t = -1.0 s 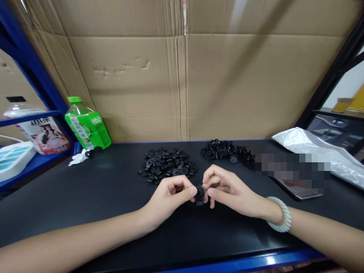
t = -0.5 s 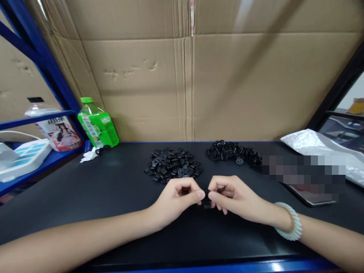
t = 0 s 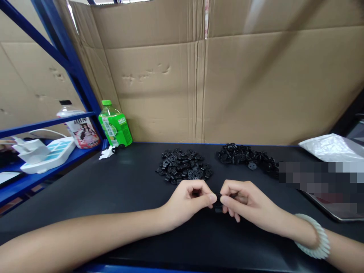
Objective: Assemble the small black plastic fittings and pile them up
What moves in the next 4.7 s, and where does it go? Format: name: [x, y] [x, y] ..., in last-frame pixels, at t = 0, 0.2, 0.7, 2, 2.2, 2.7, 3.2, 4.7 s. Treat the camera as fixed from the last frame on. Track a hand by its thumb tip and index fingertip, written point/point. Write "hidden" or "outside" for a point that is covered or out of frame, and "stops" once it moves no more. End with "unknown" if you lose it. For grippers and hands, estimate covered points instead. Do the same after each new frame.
small black plastic fitting: hidden hidden hidden hidden hidden hidden [229, 171] [217, 202]
left hand: [219, 198]/[213, 205] [220, 198]/[213, 206] [219, 199]/[213, 206] [223, 227]/[241, 209] [219, 213]/[227, 191] [216, 212]/[228, 201] [220, 203]/[221, 186] [221, 195]/[221, 204]
right hand: [218, 199]/[224, 207] [218, 200]/[223, 207] [216, 199]/[224, 209] [238, 203]/[232, 211] [253, 167]/[246, 171] [246, 157]/[243, 155] [236, 168]/[234, 169] [219, 198]/[225, 205]

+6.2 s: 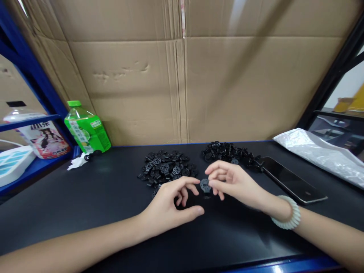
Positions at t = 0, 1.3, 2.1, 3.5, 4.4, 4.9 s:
small black plastic fitting: [206, 187] [200, 206] [197, 208] hidden hidden hidden
small black plastic fitting: hidden hidden hidden hidden [221, 164] [205, 197]
left hand: [201, 208]/[201, 184] [199, 200]/[194, 212] [195, 203]/[193, 212] [197, 214]/[208, 205] [201, 202]/[205, 201] [203, 193]/[202, 200]
right hand: [209, 183]/[207, 175] [200, 202]/[202, 208] [197, 205]/[201, 212] [212, 206]/[211, 214] [224, 163]/[223, 161] [210, 208]/[210, 214]

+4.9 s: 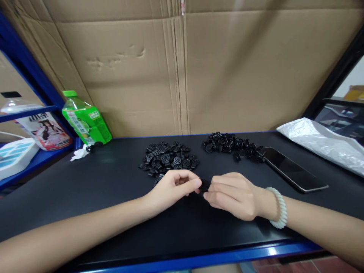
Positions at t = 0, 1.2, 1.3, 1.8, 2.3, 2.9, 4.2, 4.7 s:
small black plastic fitting: [205, 186] [197, 187] [185, 172] hidden hidden hidden hidden hidden
small black plastic fitting: hidden hidden hidden hidden hidden [206, 173] [200, 190] [202, 192]
left hand: [203, 182]/[202, 188] [196, 179]/[198, 180] [187, 166]/[189, 167] [198, 206]/[211, 189] [197, 199]/[208, 190] [198, 178]/[200, 174] [201, 185]/[201, 180] [202, 187]/[202, 181]
right hand: [210, 196]/[209, 201] [202, 186]/[205, 194] [203, 185]/[204, 194] [227, 160]/[227, 163] [240, 153]/[243, 153] [214, 173]/[213, 173] [202, 180]/[203, 183] [202, 186]/[206, 194]

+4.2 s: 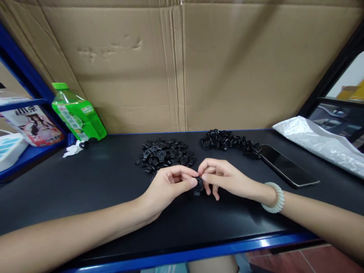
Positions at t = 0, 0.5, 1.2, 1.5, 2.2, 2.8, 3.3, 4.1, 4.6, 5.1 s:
small black plastic fitting: hidden hidden hidden hidden hidden [242, 149] [237, 148] [197, 173] [201, 189] [198, 190]
left hand: [199, 181]/[199, 176] [200, 183]/[199, 177] [199, 184]/[202, 180] [179, 152]/[181, 152] [199, 200]/[213, 200] [200, 204]/[214, 206] [199, 204]/[213, 206] [198, 182]/[200, 174] [201, 183]/[199, 198] [196, 182]/[194, 201]
right hand: [200, 176]/[200, 179] [199, 182]/[203, 190] [200, 185]/[204, 190] [200, 184]/[199, 189] [234, 153]/[235, 157] [246, 157]/[236, 138] [238, 152]/[231, 133] [206, 177]/[202, 181] [201, 183]/[202, 182] [198, 183]/[205, 188]

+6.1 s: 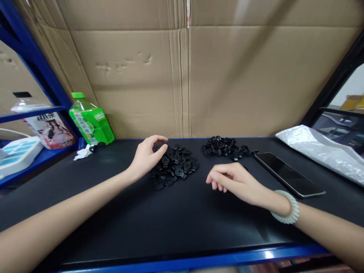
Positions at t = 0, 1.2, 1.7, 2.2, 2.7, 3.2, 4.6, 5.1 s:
small black plastic fitting: hidden [213, 167] [201, 180] [203, 194] [202, 190] [202, 192] hidden hidden
left hand: [168, 146]/[169, 143] [200, 182]/[199, 170] [197, 182]/[197, 187] [200, 191]/[195, 197] [201, 188]/[197, 193] [200, 188]/[196, 194] [199, 198]/[208, 195] [198, 197]/[205, 197]
right hand: [209, 174]/[210, 186] [218, 168]/[217, 163] [205, 182]/[208, 186] [203, 189]/[199, 196] [204, 188]/[197, 191] [204, 188]/[205, 194] [235, 153]/[233, 155] [238, 166]/[242, 168]

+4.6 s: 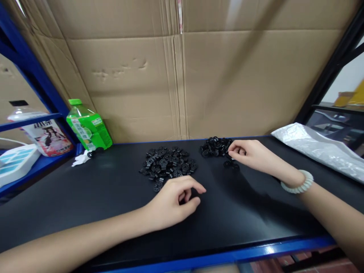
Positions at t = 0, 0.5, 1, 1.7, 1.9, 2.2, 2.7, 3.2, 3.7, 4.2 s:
small black plastic fitting: [231, 165] [228, 164] [208, 182] [202, 191] [202, 190] [201, 192] [199, 194] [197, 192] [151, 145] hidden
left hand: [196, 199]/[205, 195] [196, 198]/[203, 197] [202, 202]/[199, 179] [202, 197]/[197, 182] [205, 207]/[201, 182] [199, 190]/[197, 182] [199, 188]/[196, 184] [197, 186]/[197, 185] [155, 142]/[155, 142] [182, 166]/[185, 165]
right hand: [231, 153]/[230, 155] [235, 166]/[239, 167] [208, 177]/[201, 179] [199, 187]/[201, 184] [199, 186]/[203, 183] [199, 182]/[200, 185] [198, 189]/[204, 194] [199, 185]/[203, 192] [200, 184]/[199, 194] [201, 182]/[200, 192]

